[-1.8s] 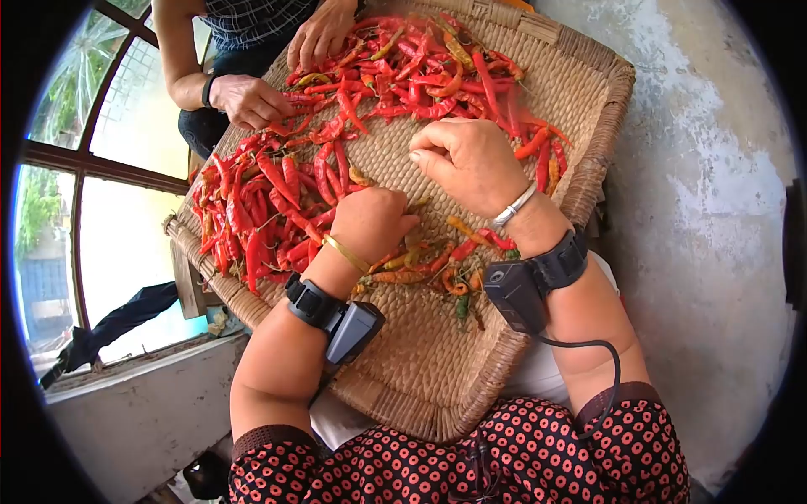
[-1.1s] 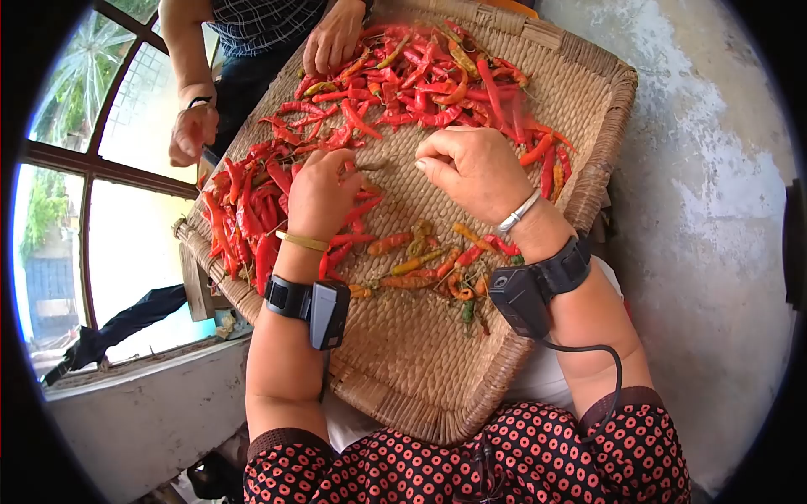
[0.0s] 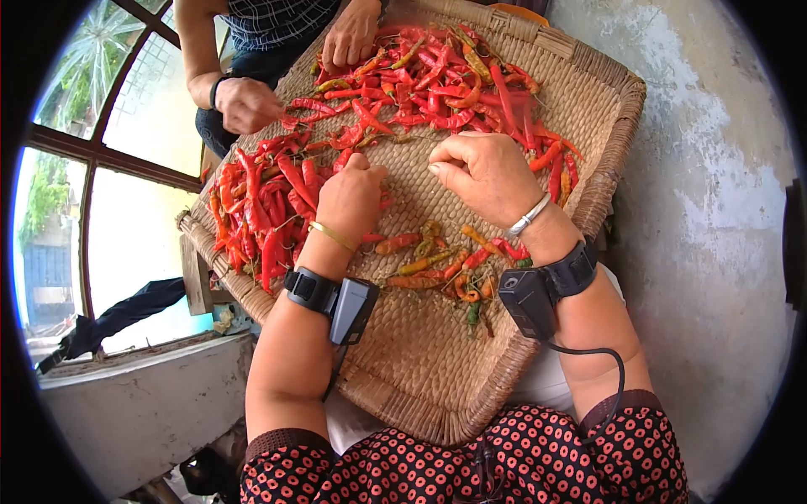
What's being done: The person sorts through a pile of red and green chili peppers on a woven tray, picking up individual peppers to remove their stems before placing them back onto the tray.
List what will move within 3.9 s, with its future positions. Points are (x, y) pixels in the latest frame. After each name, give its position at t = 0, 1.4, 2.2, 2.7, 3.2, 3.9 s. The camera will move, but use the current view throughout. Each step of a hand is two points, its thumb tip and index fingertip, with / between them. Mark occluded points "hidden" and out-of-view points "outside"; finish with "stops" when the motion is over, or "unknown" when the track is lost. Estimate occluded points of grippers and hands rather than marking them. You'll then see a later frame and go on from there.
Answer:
left hand: (380, 191)/(383, 178) (334, 147)/(340, 153) (360, 186)/(345, 158) (412, 204)/(410, 198) (367, 152)/(373, 162) (377, 203)/(361, 203)

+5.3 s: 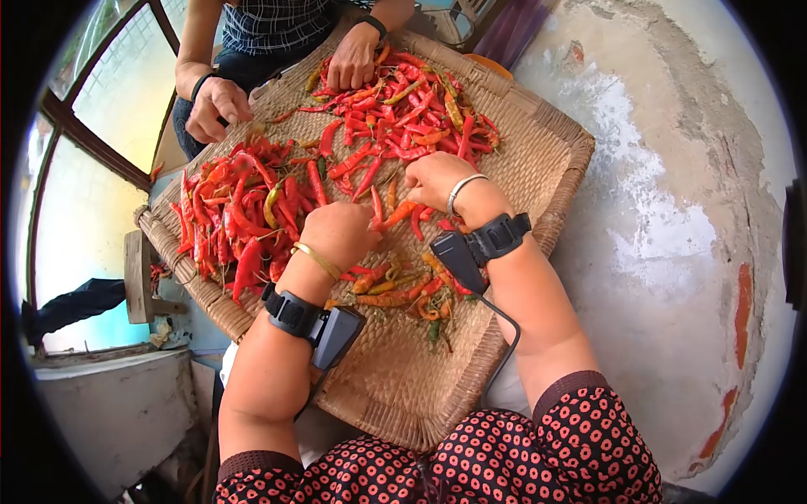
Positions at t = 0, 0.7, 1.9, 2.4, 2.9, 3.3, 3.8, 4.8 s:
large orange chili pepper: (398, 214) (420, 126) hidden (252, 180) (252, 180) (252, 180) (252, 180) hidden
curved red chili pepper: hidden hidden (394, 208) (394, 208) (390, 209) (371, 187) hidden hidden
left hand: (374, 239)/(363, 224) (371, 207)/(358, 204) (363, 205)/(350, 198) (357, 229)/(344, 227) (353, 236)/(345, 235) (354, 239)/(347, 239) (364, 243)/(350, 243) (368, 243)/(352, 244)
right hand: (415, 196)/(414, 187) (408, 135)/(408, 148) (429, 208)/(424, 198) (395, 172)/(391, 163) (405, 193)/(406, 187) (395, 189)/(395, 180) (453, 237)/(457, 224) (462, 233)/(465, 219)

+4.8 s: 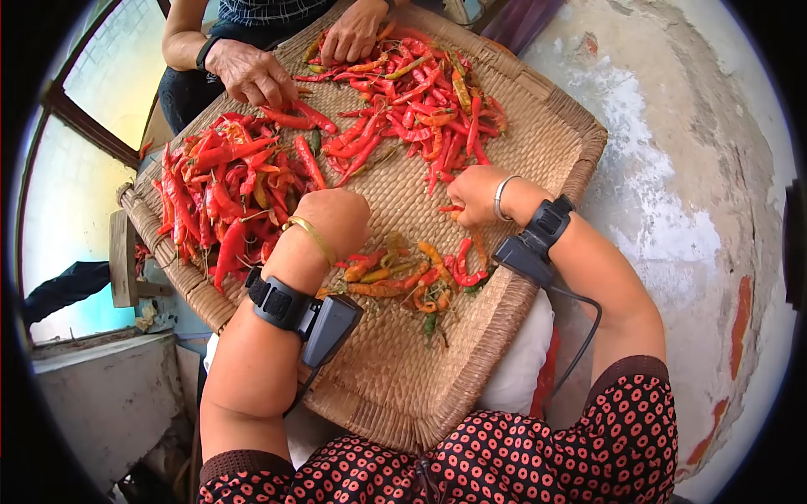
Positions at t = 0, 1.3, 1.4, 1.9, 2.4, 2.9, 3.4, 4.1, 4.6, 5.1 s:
wrinkled yellow-orange chili pepper: (479, 246) (412, 213) stops
long red chili pepper: hidden hidden hidden hidden hidden hidden hidden hidden (379, 188) (387, 219)
left hand: (363, 227)/(346, 227) (368, 262)/(360, 253) (367, 265)/(359, 256) (359, 267)/(348, 258) (374, 192)/(359, 181) (374, 214)/(362, 198) (371, 221)/(362, 203) (390, 199)/(381, 181) (353, 207)/(339, 191) (375, 200)/(369, 187)
right hand: (464, 221)/(468, 206) (479, 285)/(469, 270) (481, 288)/(472, 275) (467, 301)/(466, 289) (433, 159)/(428, 142) (430, 146)/(438, 116) (456, 139)/(462, 134) (412, 149)/(407, 147) (448, 160)/(440, 153) (447, 164)/(449, 159)

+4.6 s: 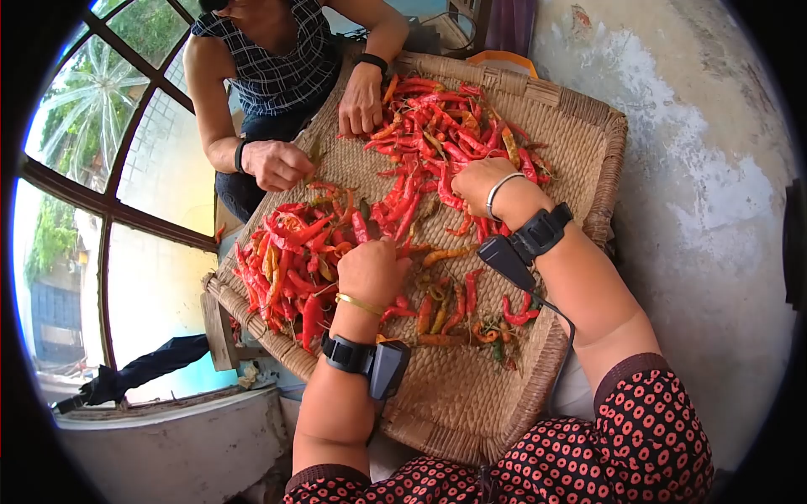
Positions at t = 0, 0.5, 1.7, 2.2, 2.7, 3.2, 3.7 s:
long red chili pepper: (414, 249) (421, 278) stops
smooth red chili pepper: hidden hidden (413, 214) (413, 214) (413, 214) (354, 188) hidden
left hand: (405, 264)/(390, 253) (420, 255)/(413, 244) (417, 258)/(405, 242) (417, 249)/(406, 234) (412, 234)/(409, 238) (337, 202)/(343, 202) (385, 210)/(375, 193)
right hand: (477, 200)/(471, 194) (475, 206)/(477, 200) (412, 193)/(407, 181) (462, 148)/(453, 158) (440, 170)/(432, 177) (453, 157)/(442, 163) (457, 158)/(447, 163)

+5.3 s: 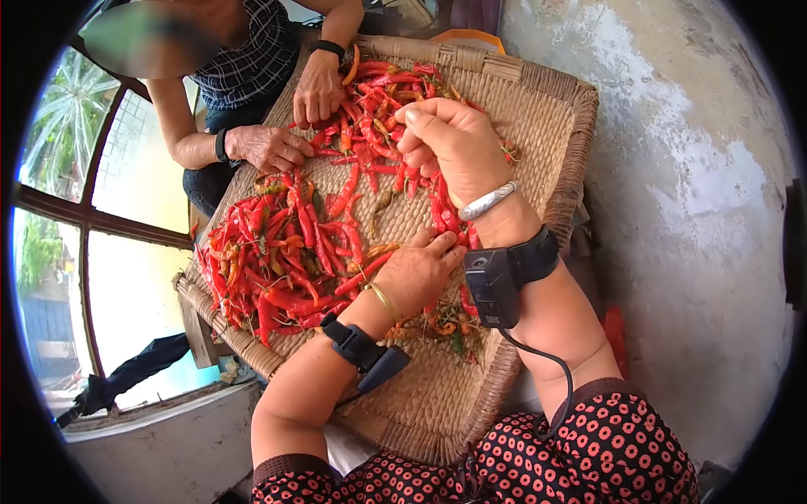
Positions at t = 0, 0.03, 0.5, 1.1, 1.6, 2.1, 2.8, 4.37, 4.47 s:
plump red chili peppers: hidden hidden hidden hidden (414, 218) (312, 184) hidden hidden hidden
left hand: (446, 281)/(462, 247) (447, 281)/(465, 250) (486, 236)/(494, 222) (491, 238)/(501, 218) (408, 188)/(407, 182) (276, 171)/(268, 161) (286, 174)/(264, 155) (326, 189)/(322, 174) (345, 195)/(342, 180)
right hand: (411, 113)/(402, 125) (405, 119)/(397, 130) (381, 138)/(375, 145) (384, 137)/(379, 141) (448, 91)/(434, 102) (418, 108)/(409, 118) (403, 119)/(396, 126) (421, 108)/(412, 117) (413, 113)/(405, 122)

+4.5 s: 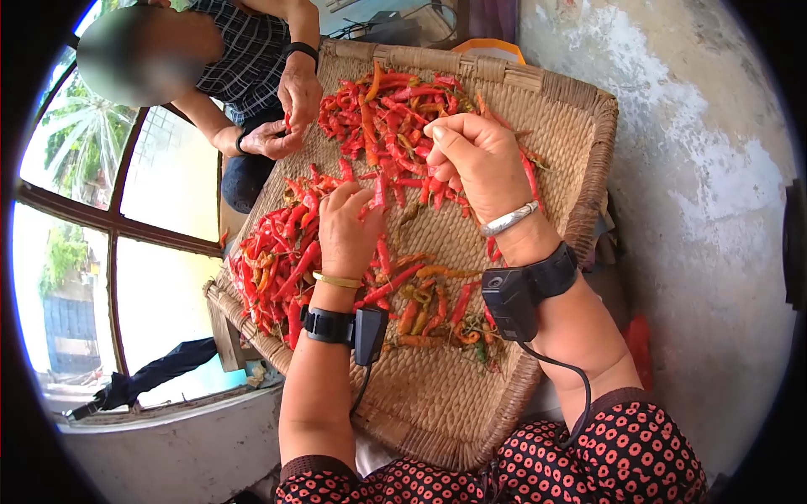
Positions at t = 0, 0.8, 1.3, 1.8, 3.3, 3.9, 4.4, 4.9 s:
pair of red chili peppers: hidden hidden (522, 229) (404, 190) (405, 193) (405, 193) (405, 193) hidden
left hand: (373, 208)/(370, 194) (523, 227)/(532, 207) (505, 229)/(513, 220) (376, 191)/(374, 182) (453, 236)/(461, 224) (524, 235)/(537, 215) (386, 175)/(388, 158) (398, 210)/(403, 206)
right hand: (434, 131)/(427, 139) (413, 151)/(409, 149) (423, 141)/(417, 139) (478, 102)/(464, 108) (464, 108)/(455, 115) (456, 114)/(446, 115) (466, 106)/(452, 110) (458, 114)/(445, 116)

